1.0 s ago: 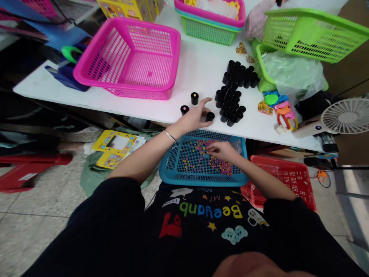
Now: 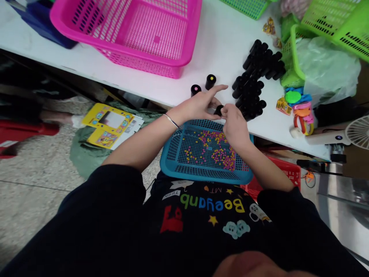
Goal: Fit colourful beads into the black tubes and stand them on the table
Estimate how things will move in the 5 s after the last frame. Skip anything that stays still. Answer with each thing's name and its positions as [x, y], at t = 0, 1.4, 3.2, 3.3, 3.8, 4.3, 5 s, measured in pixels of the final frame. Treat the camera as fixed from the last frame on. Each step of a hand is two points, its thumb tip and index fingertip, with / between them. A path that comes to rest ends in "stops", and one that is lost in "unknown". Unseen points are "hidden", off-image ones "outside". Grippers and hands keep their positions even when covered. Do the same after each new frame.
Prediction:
black tube: [219, 111] [225, 95] stops
black tube: hidden [230, 118] hidden [219, 98] stops
black tube: hidden hidden hidden [251, 107] [235, 119] stops
left hand: [216, 116]/[224, 89] [225, 124]/[230, 111] [234, 115]/[237, 101] [246, 121]/[247, 109] [230, 124]/[232, 116] [227, 128]/[233, 102] [229, 125]/[235, 103]

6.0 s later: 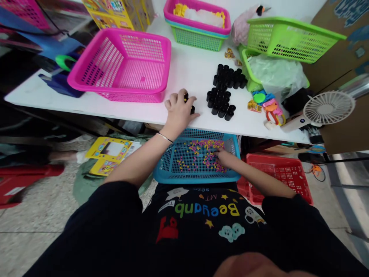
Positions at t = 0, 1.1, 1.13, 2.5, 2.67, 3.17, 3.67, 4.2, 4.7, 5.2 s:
black tube: hidden [204, 121] [203, 121] [196, 112] [194, 108] [192, 104] stops
black tube: hidden hidden hidden [222, 112] [222, 112] [215, 121] [207, 123] stops
left hand: [201, 114]/[197, 101] [207, 129]/[210, 116] [207, 129]/[210, 116] [198, 121]/[198, 110] [202, 118]/[200, 99] [216, 124]/[217, 117] [208, 130]/[210, 117] [208, 130]/[212, 112] stops

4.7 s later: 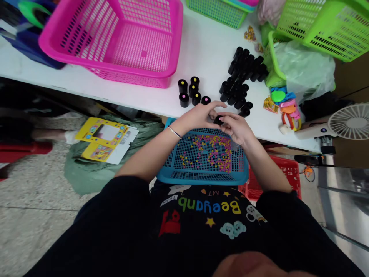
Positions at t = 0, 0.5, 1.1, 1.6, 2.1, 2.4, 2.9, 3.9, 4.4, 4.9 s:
black tube: [219, 121] [219, 120] [222, 121] [215, 111] [207, 98] stops
black tube: hidden hidden hidden hidden [237, 122] [224, 118] [224, 119] [211, 109] [209, 104] [206, 100]
left hand: [219, 128]/[225, 108] [220, 127]/[224, 109] [219, 126]/[222, 114] [223, 114]/[226, 100] [234, 124]/[237, 116] [221, 124]/[225, 115] [221, 125]/[226, 114] [209, 114]/[211, 105] [229, 101]/[230, 95] [226, 126]/[230, 111]
right hand: [217, 117]/[217, 114] [217, 115]/[216, 115] [222, 113]/[219, 114] [221, 167]/[224, 170] [220, 166]/[221, 169] [231, 131]/[229, 132] [223, 118]/[225, 121] [218, 149]/[216, 147] [222, 161]/[225, 166] [234, 123]/[231, 124]

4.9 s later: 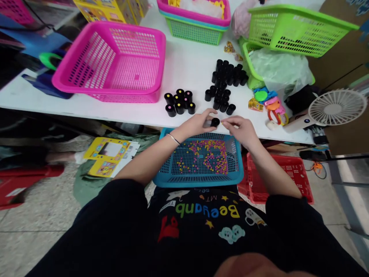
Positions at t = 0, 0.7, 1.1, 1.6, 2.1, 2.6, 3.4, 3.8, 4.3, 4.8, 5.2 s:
black tube: [215, 122] [212, 122] [211, 122] [211, 123] [212, 122] [212, 123] [208, 123] [189, 110] [187, 108] stops
black tube: [231, 109] [231, 109] [231, 109] [231, 109] [231, 109] [231, 109] [231, 109] [231, 109] [230, 109] [211, 121] [211, 123]
left hand: [214, 129]/[217, 114] [215, 130]/[217, 111] [215, 129]/[218, 111] [215, 129]/[219, 112] [215, 129]/[219, 112] [215, 129]/[219, 112] [209, 126]/[212, 117] [198, 115]/[197, 98] [229, 114]/[232, 111] [211, 128]/[214, 117] [211, 128]/[216, 113]
right hand: [220, 125]/[218, 126] [214, 119]/[214, 118] [214, 119]/[213, 117] [213, 119]/[216, 121] [215, 119]/[216, 119] [214, 120]/[213, 118] [217, 128]/[216, 125] [216, 165]/[213, 165] [218, 158]/[218, 160] unknown

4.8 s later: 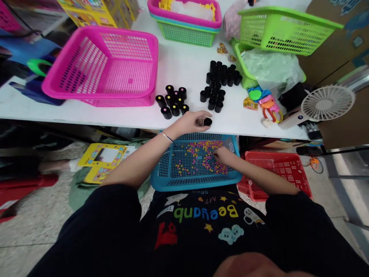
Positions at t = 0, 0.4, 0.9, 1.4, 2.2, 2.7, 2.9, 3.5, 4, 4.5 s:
black tube: [207, 122] [206, 123] [205, 123] [204, 122] [205, 123] [198, 117] [195, 114] [185, 103] stops
black tube: hidden hidden hidden hidden hidden hidden [210, 107] [208, 122] stops
left hand: [207, 128]/[210, 118] [208, 129]/[212, 113] [208, 128]/[211, 120] [207, 129]/[213, 112] [207, 127]/[209, 119] [208, 111]/[212, 98] [210, 113]/[212, 106] [207, 127]/[208, 119] [208, 128]/[209, 118] [208, 129]/[211, 114]

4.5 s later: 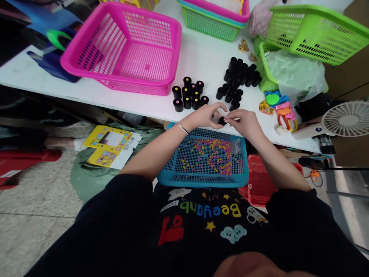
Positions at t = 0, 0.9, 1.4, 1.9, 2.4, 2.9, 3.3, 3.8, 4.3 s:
black tube: [223, 121] [223, 121] [213, 113] [204, 105] [204, 105] [204, 105] [204, 105] hidden hidden
black tube: [235, 106] [235, 106] [235, 106] [224, 119] [221, 121] [221, 121] [220, 121] [205, 109] hidden
left hand: [220, 128]/[225, 113] [220, 127]/[226, 118] [219, 109]/[219, 96] [225, 124]/[226, 117] [222, 128]/[224, 110] [222, 128]/[224, 111] [223, 129]/[224, 112] [204, 117]/[206, 108] [225, 98]/[226, 93]
right hand: [224, 120]/[222, 121] [232, 129]/[226, 127] unknown

